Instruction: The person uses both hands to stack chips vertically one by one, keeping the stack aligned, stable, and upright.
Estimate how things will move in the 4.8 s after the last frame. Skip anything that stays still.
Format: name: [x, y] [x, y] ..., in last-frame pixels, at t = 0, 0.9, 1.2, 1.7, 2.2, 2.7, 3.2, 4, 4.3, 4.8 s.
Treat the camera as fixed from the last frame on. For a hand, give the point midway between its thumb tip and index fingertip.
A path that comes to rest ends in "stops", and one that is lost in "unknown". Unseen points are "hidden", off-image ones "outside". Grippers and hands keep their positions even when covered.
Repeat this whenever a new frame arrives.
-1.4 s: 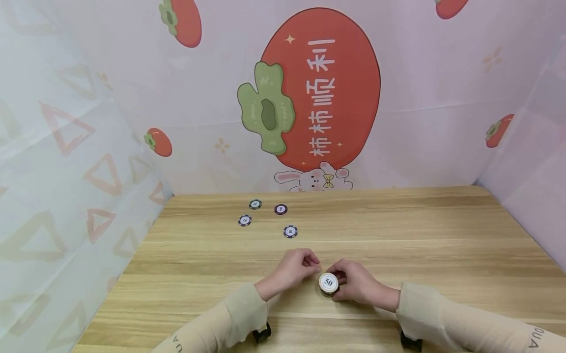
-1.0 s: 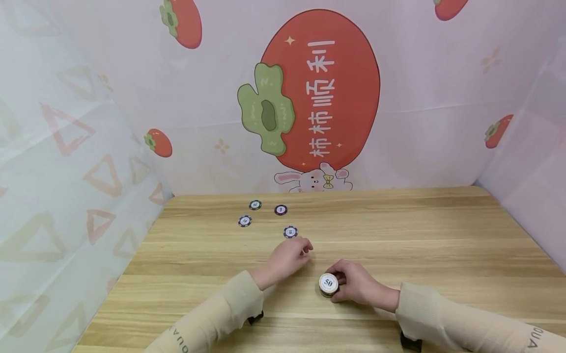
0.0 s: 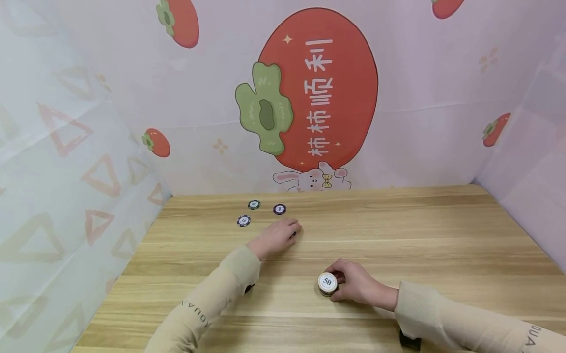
blue 10 poker chip: [294, 234] [293, 233] [290, 234] [289, 238] [292, 245] [298, 254] [301, 261] [312, 270] [316, 273] [320, 276]
left hand: [295, 234] [288, 234] [287, 235] [286, 236] [289, 243] [295, 253] [298, 260] [311, 267] [313, 268] [316, 270]

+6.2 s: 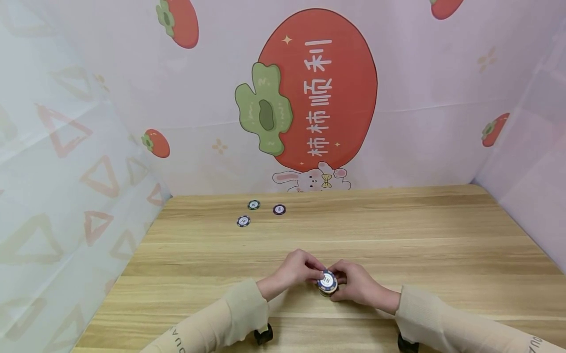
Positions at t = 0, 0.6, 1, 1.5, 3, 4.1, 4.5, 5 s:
left hand: [322, 277] [323, 278] [314, 266] [300, 243] [280, 209] [279, 214] stops

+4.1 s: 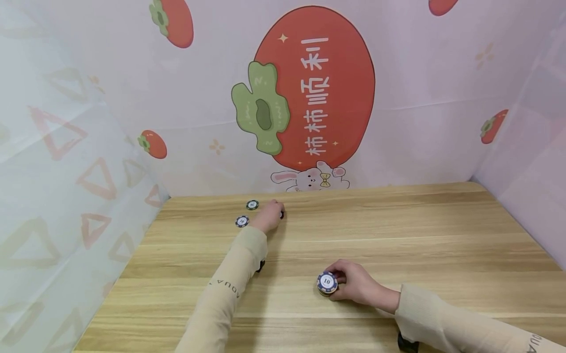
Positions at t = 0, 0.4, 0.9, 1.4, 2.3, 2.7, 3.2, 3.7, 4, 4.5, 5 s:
purple poker chip: [282, 214] [281, 215] [281, 216] [281, 218] [289, 233] [294, 241] [297, 249] [301, 256] [304, 260] [310, 266] [318, 272]
left hand: [278, 214] [277, 215] [276, 215] [276, 217] [288, 233] [292, 240] [296, 249] [300, 254] [302, 257] [306, 262] [312, 267]

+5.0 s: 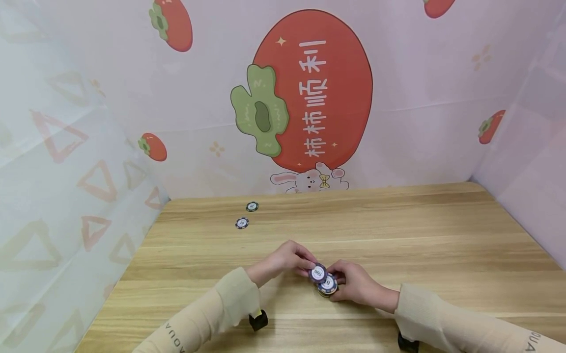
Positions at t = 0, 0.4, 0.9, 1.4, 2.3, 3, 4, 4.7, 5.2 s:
purple poker chip: [317, 273] [322, 277] [326, 280] stops
left hand: [312, 268] [316, 272] [320, 275] [321, 276] [307, 258] [279, 227] [250, 219] [242, 222] [241, 222]

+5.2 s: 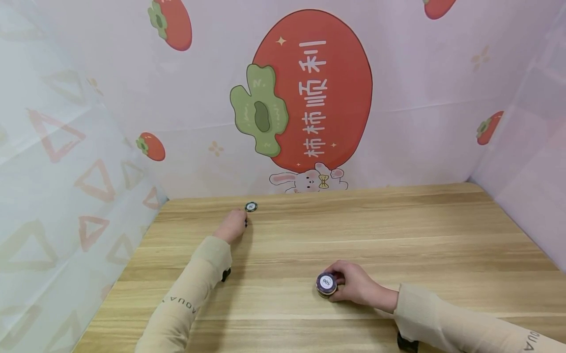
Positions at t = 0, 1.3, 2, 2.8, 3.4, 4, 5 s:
blue 10 poker chip: [246, 224] [246, 226] [263, 235] [280, 248] [288, 257] [294, 261] [317, 275]
left hand: [240, 223] [241, 222] [258, 233] [275, 246] [286, 254] [292, 259] [314, 272]

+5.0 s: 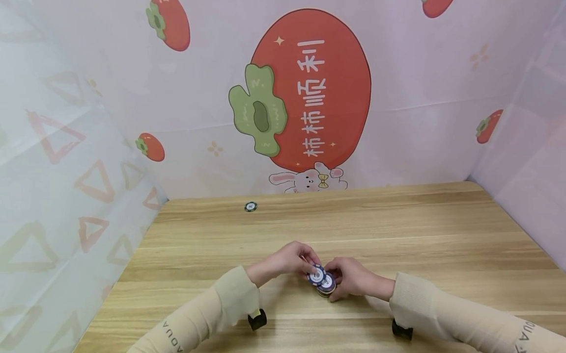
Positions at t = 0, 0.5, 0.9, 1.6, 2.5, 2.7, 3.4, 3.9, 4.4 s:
blue 10 poker chip: [317, 275] [320, 276] [323, 279] stops
left hand: [314, 272] [317, 273] [317, 275] [319, 278] [319, 279] [319, 276] [301, 244] [286, 226] [268, 213]

